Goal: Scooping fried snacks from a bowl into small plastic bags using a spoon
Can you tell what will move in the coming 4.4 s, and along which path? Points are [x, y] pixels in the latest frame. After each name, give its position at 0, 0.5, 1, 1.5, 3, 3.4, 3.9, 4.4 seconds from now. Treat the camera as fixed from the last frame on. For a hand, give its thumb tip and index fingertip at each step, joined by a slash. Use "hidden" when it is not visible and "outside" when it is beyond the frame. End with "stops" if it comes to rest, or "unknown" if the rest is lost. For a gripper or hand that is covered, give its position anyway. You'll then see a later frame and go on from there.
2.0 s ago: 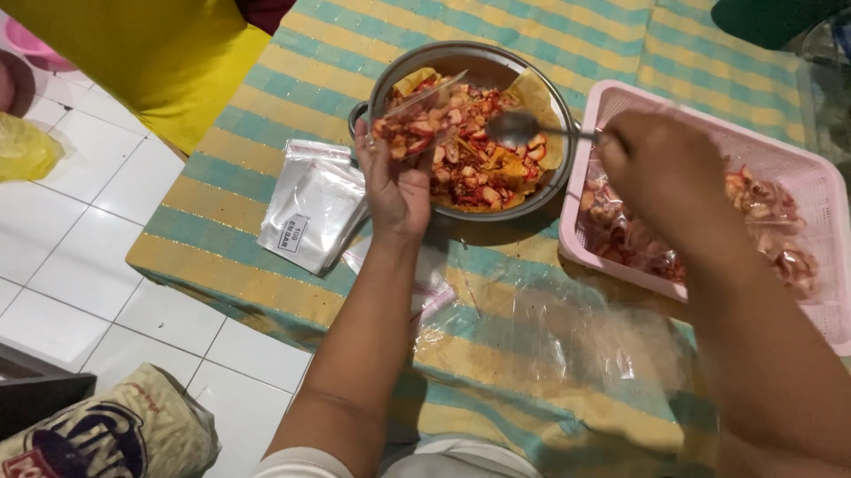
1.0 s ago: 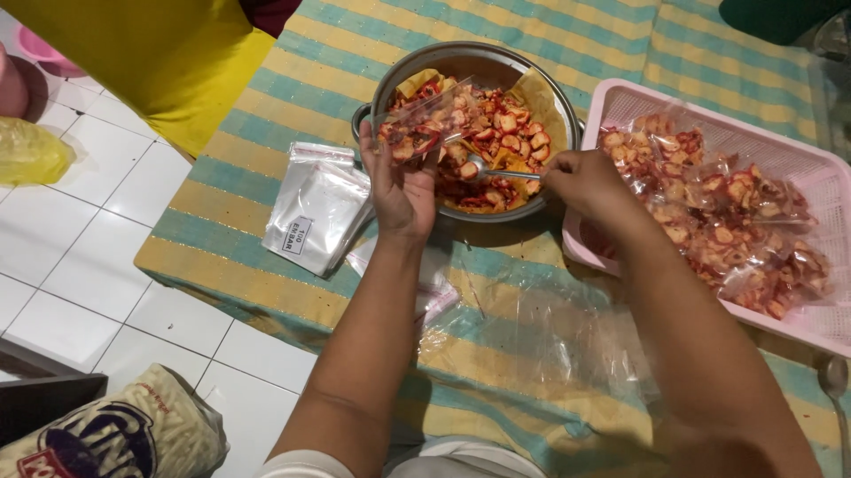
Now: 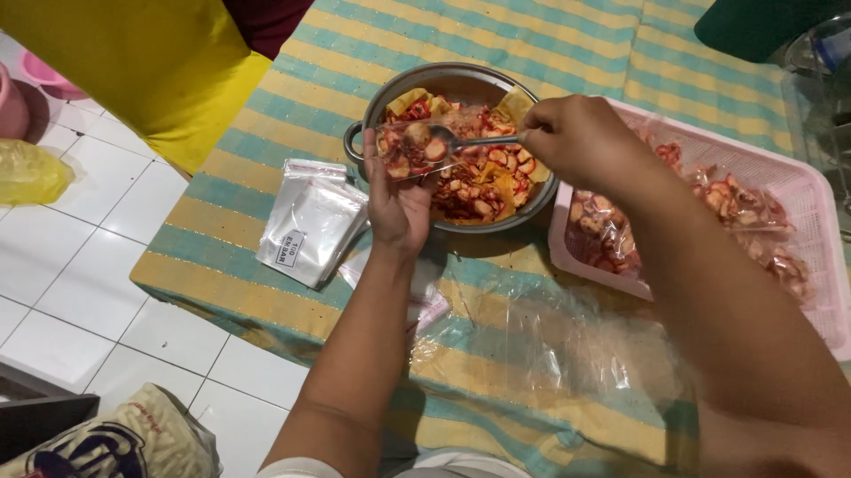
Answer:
metal spoon: [479, 141] [494, 119] [550, 128] [501, 202] [500, 189] stops
small clear plastic bag of snacks: [415, 147] [415, 145] [415, 142] [430, 143] [507, 214] [505, 217] [508, 239] [507, 253]
left hand: [379, 157]/[367, 131] [375, 158]/[367, 135] [369, 159]/[362, 135] [392, 157]/[388, 131] [486, 207]/[491, 189] [486, 202]/[494, 194] [493, 213]/[495, 202] [498, 221]/[506, 202]
right hand: [526, 138]/[523, 147] [549, 137]/[546, 129] [589, 150]/[586, 147] [546, 206]/[549, 199] [548, 184]/[551, 179] [544, 193]/[550, 188] [547, 206]/[551, 200] [571, 218]/[575, 201]

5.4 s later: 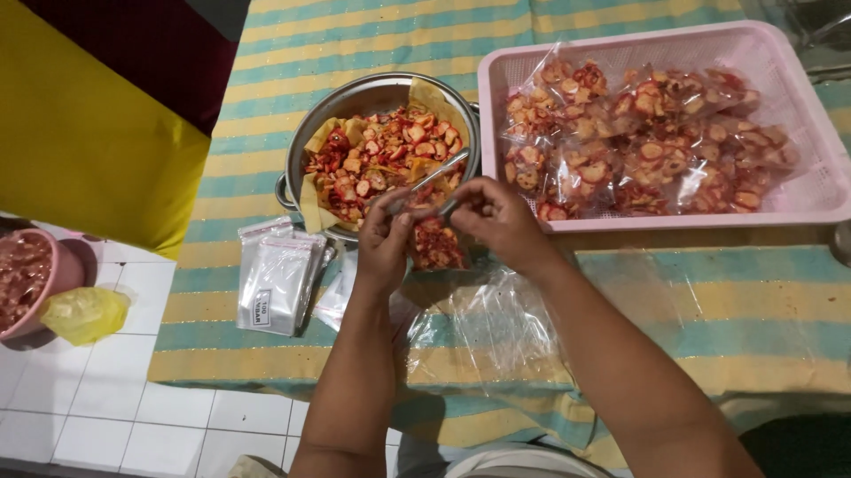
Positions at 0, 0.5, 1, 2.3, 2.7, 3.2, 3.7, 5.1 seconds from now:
left hand: [405, 213]/[407, 191] [416, 219]/[418, 199] [412, 221]/[414, 214] [415, 232]/[414, 235] [417, 232]/[413, 241] stops
right hand: [458, 213]/[460, 192] [465, 204]/[468, 196] [460, 213]/[456, 198] [470, 216]/[469, 219] [471, 221]/[471, 224] stops

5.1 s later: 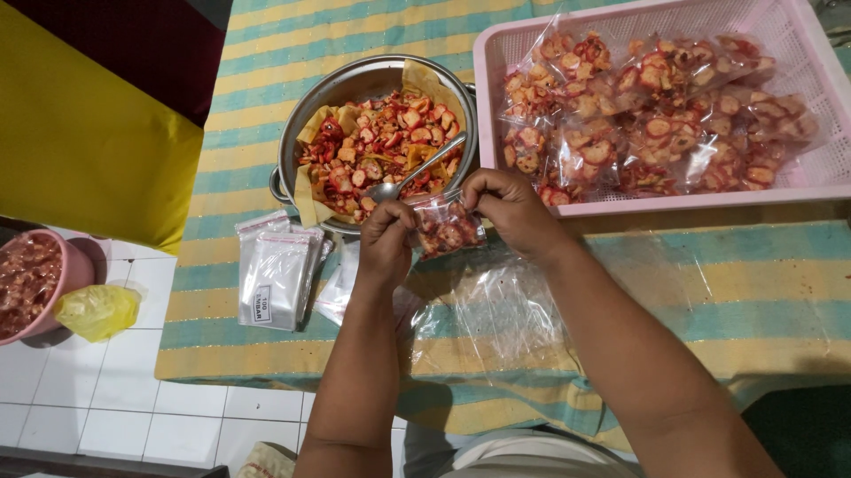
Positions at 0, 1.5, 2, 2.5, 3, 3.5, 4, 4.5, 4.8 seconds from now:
small clear plastic bag of snacks: [447, 224] [445, 226] [445, 224] [447, 224] [447, 223] [447, 220] [439, 208] stops
left hand: [411, 219]/[409, 230] [414, 217]/[410, 226] [414, 216]/[411, 224] [412, 217]/[410, 223] [411, 218]/[409, 221] [426, 225]/[420, 218] [430, 220]/[404, 206] stops
right hand: [467, 206]/[467, 211] [468, 200]/[470, 204] [467, 201]/[467, 206] [465, 200]/[467, 204] [465, 197]/[467, 203] [466, 194]/[467, 202] [473, 182]/[466, 152] [423, 238]/[441, 182] [427, 220]/[438, 181]

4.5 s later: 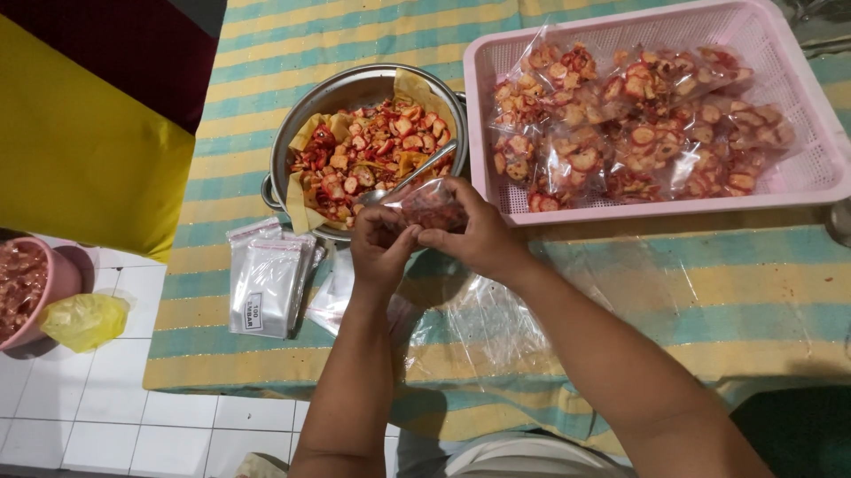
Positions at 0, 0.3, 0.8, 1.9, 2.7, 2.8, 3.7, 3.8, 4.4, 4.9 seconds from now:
right hand: [415, 244]/[433, 189] [418, 226]/[429, 188] [434, 216]/[431, 193] [454, 193]/[436, 186] stops

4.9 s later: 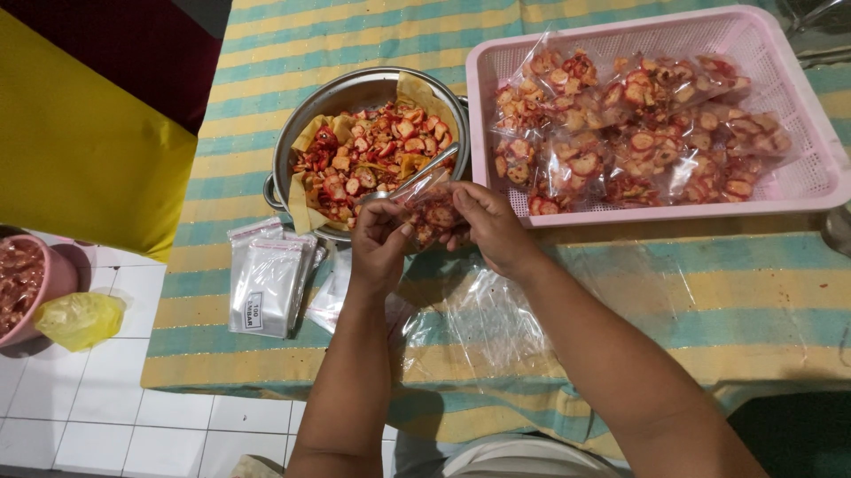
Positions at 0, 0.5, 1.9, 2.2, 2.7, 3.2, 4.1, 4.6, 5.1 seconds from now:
small clear plastic bag of snacks: [432, 215] [433, 215] [428, 216] [429, 216] [432, 215] [433, 211] [402, 199] [416, 214] [415, 210]
left hand: [408, 224]/[393, 212] [407, 223]/[393, 211] [408, 225]/[396, 213] [409, 224]/[397, 213] [411, 226]/[397, 213] [406, 222]/[394, 212] [396, 218]/[389, 184] [419, 232]/[410, 191] [424, 232]/[404, 190]
right hand: [456, 190]/[437, 188] [456, 190]/[438, 188] [442, 205]/[437, 191] [451, 199]/[438, 190] [458, 192]/[441, 187] [459, 191]/[443, 182] [425, 227]/[419, 204] [437, 215]/[438, 192] [437, 208]/[439, 203]

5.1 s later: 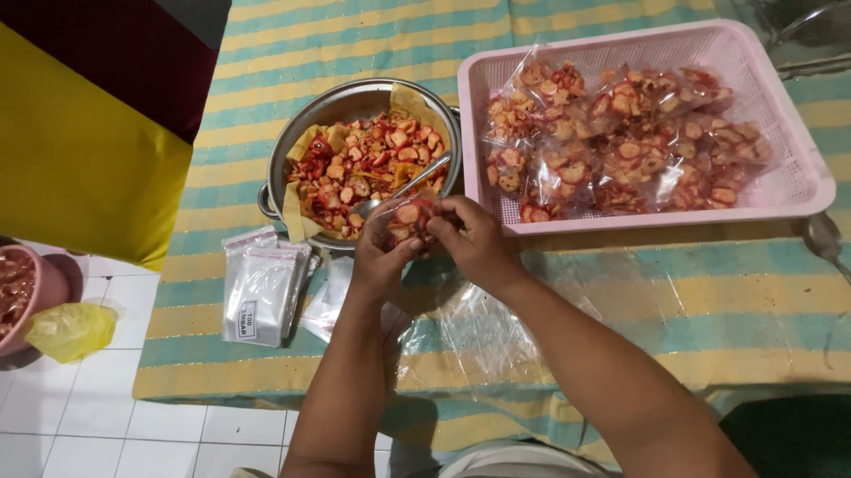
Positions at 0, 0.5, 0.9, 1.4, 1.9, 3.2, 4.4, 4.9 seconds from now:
left hand: [418, 243]/[398, 201] [415, 239]/[398, 203] [423, 238]/[406, 202] [412, 242]/[398, 208] [418, 242]/[409, 210] [423, 244]/[416, 221] stops
right hand: [430, 219]/[432, 215] [434, 214]/[435, 210] [439, 214]/[439, 208] [419, 237]/[428, 207] [421, 230]/[430, 219] stops

